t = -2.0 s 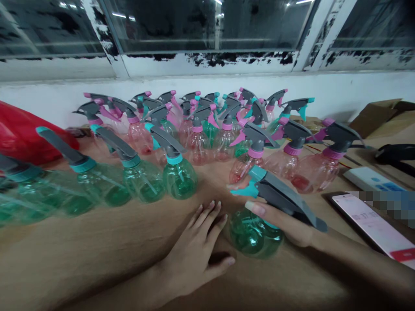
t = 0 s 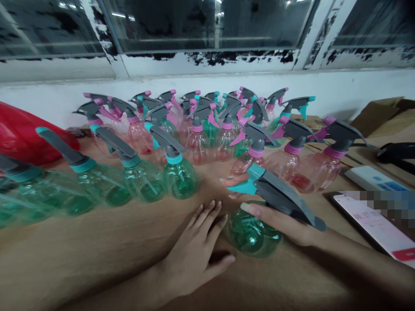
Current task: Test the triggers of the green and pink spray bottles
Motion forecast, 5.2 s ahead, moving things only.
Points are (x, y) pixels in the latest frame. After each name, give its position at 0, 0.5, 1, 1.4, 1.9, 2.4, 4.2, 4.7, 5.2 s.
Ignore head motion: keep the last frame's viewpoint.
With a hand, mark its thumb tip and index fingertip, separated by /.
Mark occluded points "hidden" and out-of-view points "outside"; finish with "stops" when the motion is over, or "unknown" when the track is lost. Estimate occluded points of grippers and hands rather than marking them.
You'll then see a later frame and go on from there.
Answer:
green spray bottle with teal trigger: (259, 220) (260, 221) (261, 226) (262, 226) (262, 226) (261, 226) hidden (235, 202) (214, 170)
left hand: (233, 259)/(228, 218) (233, 260)/(227, 218) (233, 258)/(227, 216) (232, 258)/(227, 217) (232, 259)/(227, 217) (232, 258)/(227, 217) (232, 254)/(224, 218) (226, 257)/(217, 228) (227, 258)/(217, 228)
right hand: (244, 211)/(231, 186) (244, 210)/(231, 187) (242, 218)/(229, 195) (243, 218)/(231, 192) (243, 218)/(227, 190) (243, 218)/(227, 191) unknown

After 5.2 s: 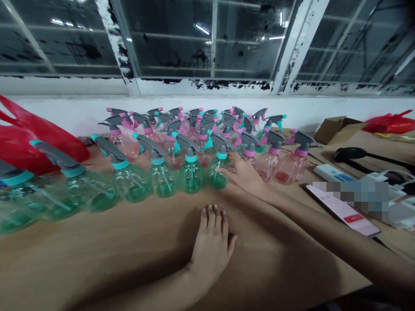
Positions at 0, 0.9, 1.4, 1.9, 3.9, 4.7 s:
pink spray bottle with pink trigger: (248, 157) (255, 160) (293, 197) (329, 204) (274, 177) (277, 173)
left hand: (235, 234)/(224, 214) (233, 230)/(238, 216) (271, 223)/(251, 183) (296, 242)/(283, 194) (240, 224)/(242, 205) (239, 223)/(240, 204)
right hand: (218, 170)/(223, 154) (242, 163)/(252, 154) (274, 207)/(279, 190) (295, 195)/(287, 177) (255, 171)/(249, 165) (257, 169)/(249, 158)

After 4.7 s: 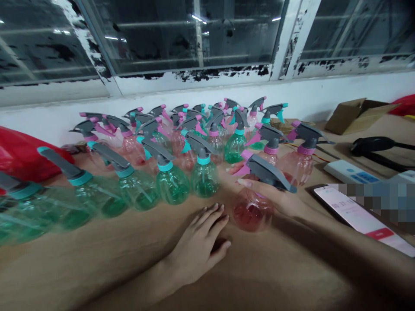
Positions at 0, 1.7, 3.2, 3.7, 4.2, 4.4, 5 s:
pink spray bottle with pink trigger: (256, 201) (257, 209) (257, 211) (257, 211) (258, 211) (258, 211) (258, 214)
right hand: (241, 182)/(234, 166) (242, 190)/(235, 186) (244, 192)/(235, 181) (245, 192)/(232, 177) unknown

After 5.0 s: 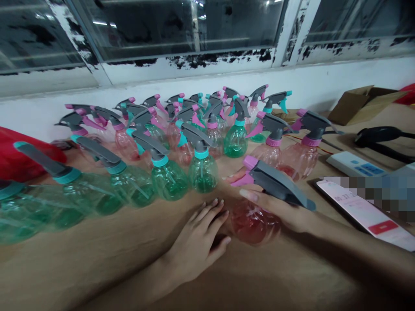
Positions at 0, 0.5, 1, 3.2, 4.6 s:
right hand: (241, 195)/(227, 174) (241, 194)/(228, 175) (242, 194)/(229, 175) (243, 194)/(241, 199) (241, 196)/(233, 183)

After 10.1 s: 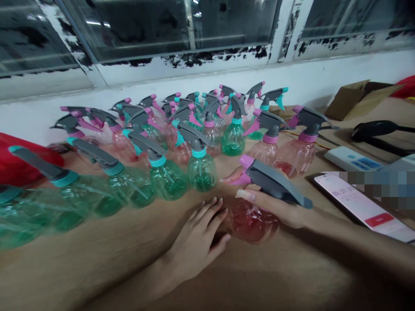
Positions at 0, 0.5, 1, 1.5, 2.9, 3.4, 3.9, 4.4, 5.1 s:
pink spray bottle with pink trigger: (258, 211) (257, 210) (256, 201) (234, 164) (235, 157) stops
pink spray bottle with pink trigger: (267, 149) (267, 149) (267, 149) (267, 149) (268, 150) (288, 165) (299, 217) (308, 241) (246, 219)
left hand: (226, 236)/(227, 213) (226, 236)/(228, 211) (226, 234)/(226, 211) (226, 234)/(226, 212) (230, 225)/(234, 207) (251, 217)/(253, 198) (292, 243)/(262, 184) (292, 264)/(276, 209) (216, 254)/(214, 206)
right hand: (238, 197)/(231, 185) (243, 217)/(254, 210) (250, 212)/(257, 182) (225, 164)/(236, 148) (264, 147)/(268, 141) (277, 164)/(286, 150) (290, 229)/(288, 190) (293, 228)/(280, 193) (231, 195)/(227, 191)

